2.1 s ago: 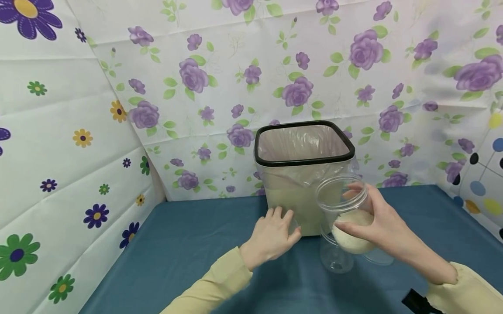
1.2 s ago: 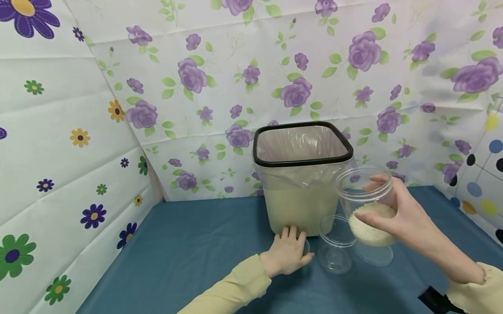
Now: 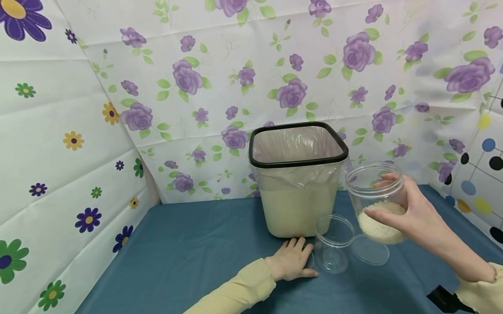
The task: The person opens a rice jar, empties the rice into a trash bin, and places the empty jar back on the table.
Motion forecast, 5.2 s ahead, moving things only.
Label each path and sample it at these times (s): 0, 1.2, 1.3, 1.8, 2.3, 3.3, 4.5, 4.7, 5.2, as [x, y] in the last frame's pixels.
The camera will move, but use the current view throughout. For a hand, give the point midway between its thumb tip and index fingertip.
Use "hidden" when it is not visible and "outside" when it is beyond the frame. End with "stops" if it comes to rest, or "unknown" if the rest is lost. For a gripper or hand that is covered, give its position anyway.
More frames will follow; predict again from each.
large clear plastic rice jar: [379, 203] [379, 202] [380, 202] [380, 203] [381, 199] [383, 184] [371, 123] [362, 121] [349, 121]
left hand: [311, 258] [294, 230] [290, 224] [258, 179] [256, 159] stops
right hand: [368, 191] [369, 191] [370, 191] [370, 191] [372, 186] [376, 172] [363, 121] [354, 118] [341, 117]

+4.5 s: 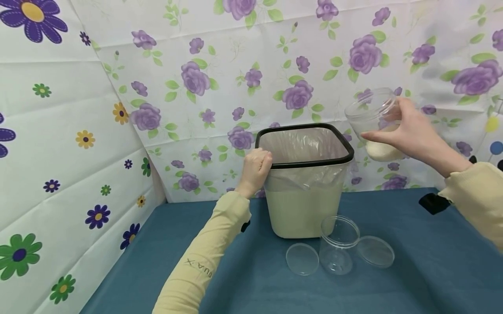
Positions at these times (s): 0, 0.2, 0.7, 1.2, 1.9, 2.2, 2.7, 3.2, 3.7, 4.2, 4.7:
large clear plastic rice jar: [377, 125] [369, 123] [355, 122] [348, 122] [342, 125] [341, 127] [340, 130] [338, 132] [336, 132] stops
right hand: [369, 122] [360, 119] [347, 119] [339, 122] [332, 125] [330, 126] [328, 129] [327, 132] [324, 134] stops

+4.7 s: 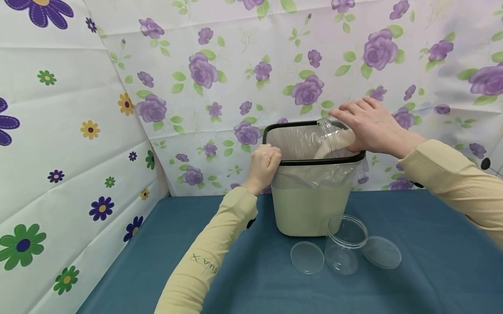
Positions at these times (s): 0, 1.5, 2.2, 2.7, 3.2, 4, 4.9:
large clear plastic rice jar: [345, 131] [339, 128] [337, 127] [336, 125] [336, 123] [334, 119] [338, 109]
right hand: [335, 131] [332, 130] [322, 131] [321, 133] [320, 126] [326, 129] [331, 106]

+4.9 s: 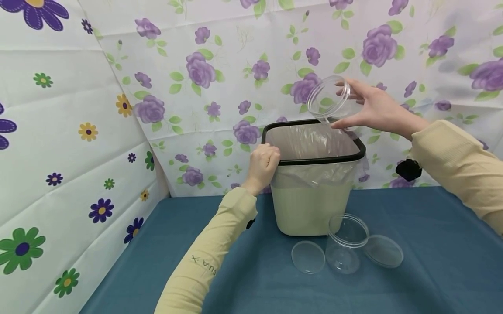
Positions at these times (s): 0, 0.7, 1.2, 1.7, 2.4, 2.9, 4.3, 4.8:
large clear plastic rice jar: [336, 107] [339, 109] [347, 114] [355, 115] [395, 123] [420, 146] [426, 205] [429, 209]
right hand: [330, 104] [336, 111] [341, 110] [352, 118] [387, 115] [410, 137] [416, 196] [424, 198]

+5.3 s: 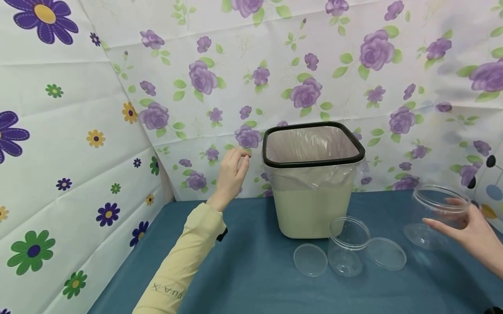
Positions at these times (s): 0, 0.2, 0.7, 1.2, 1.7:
large clear plastic rice jar: [435, 216] [434, 221] [435, 229] [434, 235] [436, 240]
left hand: [246, 156] [244, 164] [238, 177] [236, 185] [238, 187]
right hand: [422, 214] [423, 224] [429, 218] [428, 223] [427, 232]

